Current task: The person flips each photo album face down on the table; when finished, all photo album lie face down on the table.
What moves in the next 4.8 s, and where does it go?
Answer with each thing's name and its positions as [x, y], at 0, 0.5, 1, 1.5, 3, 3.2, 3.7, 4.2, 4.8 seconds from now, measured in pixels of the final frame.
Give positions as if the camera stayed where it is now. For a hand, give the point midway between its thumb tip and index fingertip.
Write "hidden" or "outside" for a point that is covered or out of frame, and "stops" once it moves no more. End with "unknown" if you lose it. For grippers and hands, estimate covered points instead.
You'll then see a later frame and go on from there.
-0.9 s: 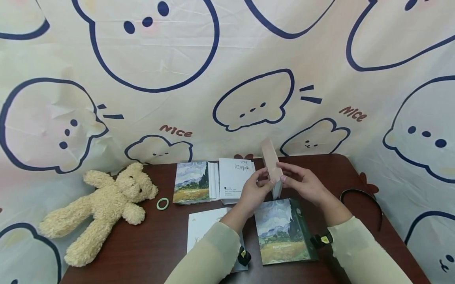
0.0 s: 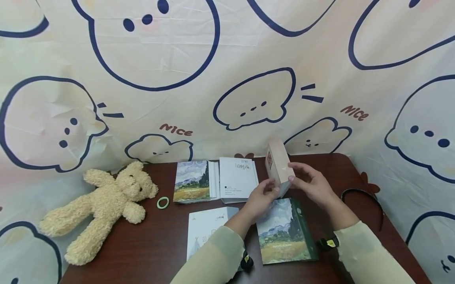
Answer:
beige photo album with red seal print: [278, 167] [282, 168] [286, 169] [288, 172] [285, 176] stops
left hand: [273, 183] [274, 188] [274, 190] [273, 190] [273, 190] [272, 189] [266, 189] [256, 186] [241, 183]
right hand: [284, 172] [290, 172] [296, 173] [303, 174] [305, 183] [306, 183] [300, 180] [279, 179] [261, 181]

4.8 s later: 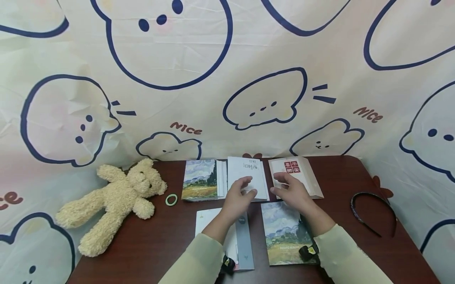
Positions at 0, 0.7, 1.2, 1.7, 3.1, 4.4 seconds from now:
white photo album: [247, 178] [247, 179] [247, 178] [246, 177] [244, 177] [237, 174]
left hand: [249, 183] [235, 180] [231, 181] [229, 183] [227, 184] [224, 179]
right hand: [269, 182] [256, 184] [253, 185] [250, 186] [249, 186] [243, 185]

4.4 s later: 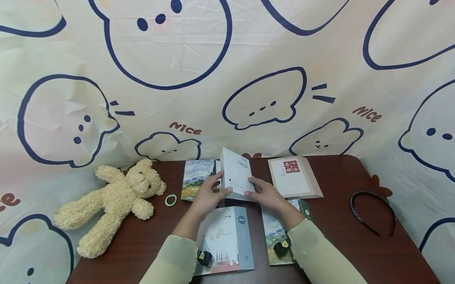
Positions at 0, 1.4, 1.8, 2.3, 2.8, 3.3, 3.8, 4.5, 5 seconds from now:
white photo album: [237, 174] [231, 173] [232, 172] [235, 172] [239, 173] [244, 172] [249, 172] [254, 173] [257, 175]
left hand: [223, 179] [228, 175] [228, 176] [229, 177] [233, 179] [239, 180] [242, 185] [247, 190] [249, 191]
right hand: [242, 185] [236, 186] [236, 181] [238, 175] [241, 172] [246, 171] [251, 171] [260, 173] [265, 175]

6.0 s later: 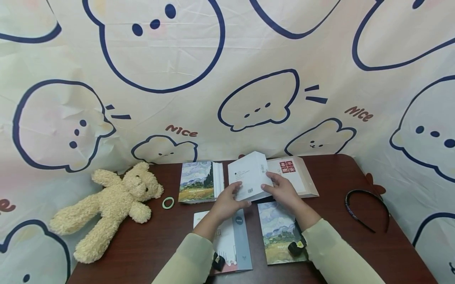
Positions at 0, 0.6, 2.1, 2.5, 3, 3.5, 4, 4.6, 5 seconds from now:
left hand: [242, 191] [238, 191] [233, 189] [227, 188] [212, 186] [197, 186] [187, 186] [182, 188] [182, 188]
right hand: [260, 179] [257, 181] [256, 180] [251, 178] [235, 181] [223, 183] [213, 185] [206, 187] [206, 189]

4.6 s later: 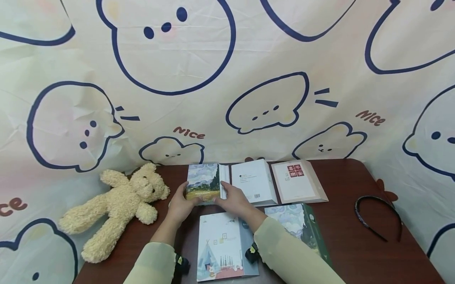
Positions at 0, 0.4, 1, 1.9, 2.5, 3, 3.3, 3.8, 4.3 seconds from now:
left hand: [189, 189] [188, 189] [186, 189] [183, 183] [187, 182] [190, 180] [191, 178] [195, 178] [198, 179]
right hand: [213, 190] [212, 191] [211, 192] [208, 193] [208, 193] [206, 194] [203, 195] [202, 194] [201, 188]

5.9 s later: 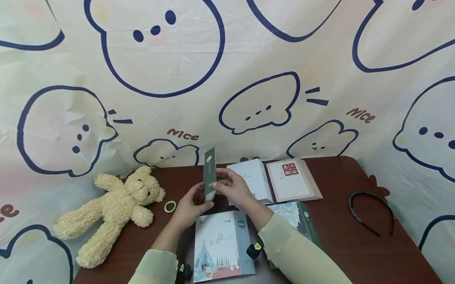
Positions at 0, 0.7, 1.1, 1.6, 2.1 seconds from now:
small landscape painting photo album: [210, 177] [209, 180] [207, 183] [206, 186] [205, 186]
left hand: [205, 192] [202, 194] [201, 195] [200, 199] [200, 200]
right hand: [209, 176] [214, 180] [217, 183] [218, 191] [220, 191]

